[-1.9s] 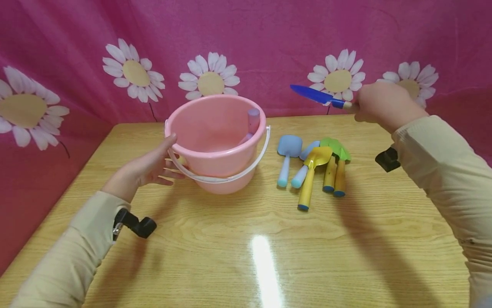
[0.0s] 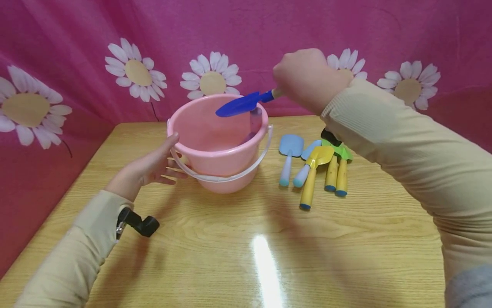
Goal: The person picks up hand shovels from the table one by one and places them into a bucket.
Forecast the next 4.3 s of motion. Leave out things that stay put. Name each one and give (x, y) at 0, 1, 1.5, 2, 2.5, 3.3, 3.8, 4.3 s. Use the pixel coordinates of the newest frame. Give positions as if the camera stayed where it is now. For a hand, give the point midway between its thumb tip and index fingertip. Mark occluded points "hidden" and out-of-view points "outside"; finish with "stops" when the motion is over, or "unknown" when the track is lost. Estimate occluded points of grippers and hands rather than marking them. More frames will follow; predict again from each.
dark blue trowel with wooden handle: (256, 98) (223, 139) (227, 147) (219, 149) (231, 144) (250, 135) stops
right hand: (290, 98) (241, 119) (240, 130) (232, 137) (237, 134) (282, 119) (308, 121) unknown

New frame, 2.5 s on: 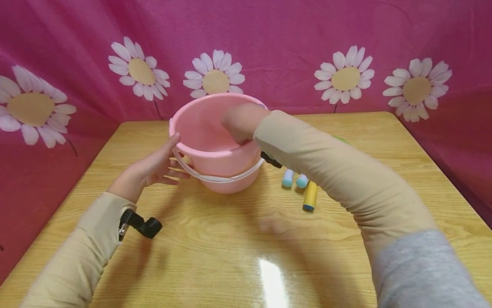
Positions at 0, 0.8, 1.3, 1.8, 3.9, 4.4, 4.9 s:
dark blue trowel with wooden handle: (233, 143) (252, 134) stops
green trowel with yellow handle: (349, 169) (349, 169) (349, 169) (349, 169) (352, 153) (362, 146) (373, 139)
right hand: (239, 133) (286, 118) (312, 120) unknown

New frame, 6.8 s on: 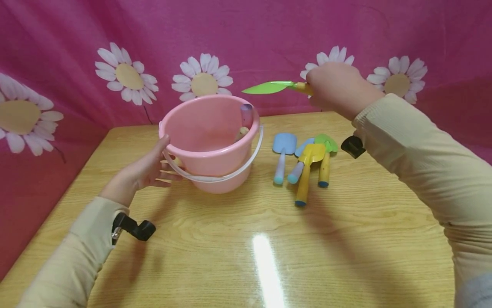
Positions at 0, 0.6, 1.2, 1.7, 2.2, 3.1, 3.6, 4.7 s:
green trowel with yellow handle: (299, 86) (277, 87) (256, 99) (238, 115) (229, 132) (220, 148) (220, 146) (225, 142)
right hand: (314, 99) (298, 95) (279, 102) (261, 115) (248, 123) (226, 137) (228, 132) (270, 114)

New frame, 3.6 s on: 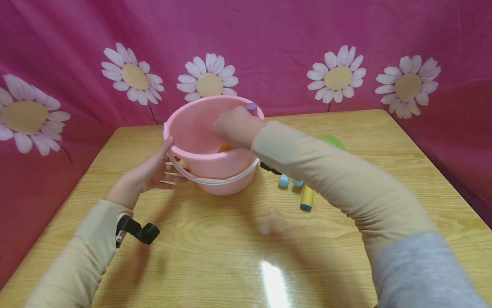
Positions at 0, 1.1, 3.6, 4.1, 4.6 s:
green trowel with yellow handle: (333, 142) (333, 142) (334, 151) (348, 152) (356, 139)
right hand: (233, 134) (275, 116) (329, 169) (347, 169) unknown

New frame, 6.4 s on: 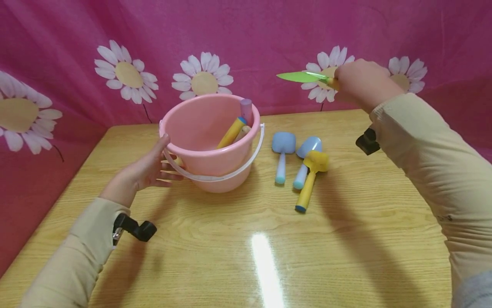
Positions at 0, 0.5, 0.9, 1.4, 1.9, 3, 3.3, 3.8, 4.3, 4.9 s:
green trowel with yellow handle: (329, 81) (305, 77) (284, 78) (264, 87) (255, 95) (227, 124) (220, 131) (214, 140) (219, 134) (226, 127)
right hand: (337, 95) (316, 90) (293, 88) (282, 93) (273, 101) (239, 117) (226, 121) (223, 129) unknown

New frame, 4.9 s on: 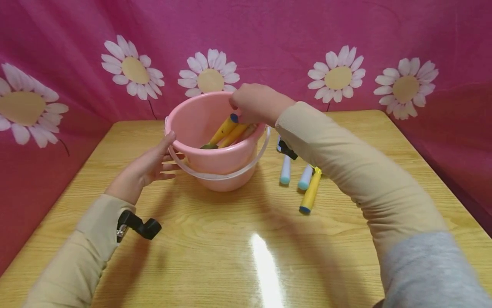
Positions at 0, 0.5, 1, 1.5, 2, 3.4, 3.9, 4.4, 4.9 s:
yellow shovel with yellow handle: (314, 181) (314, 181) (314, 181) (314, 181) (327, 183) hidden hidden (382, 109) (371, 95)
right hand: (242, 118) (265, 114) (296, 121) (317, 145) (324, 174) unknown

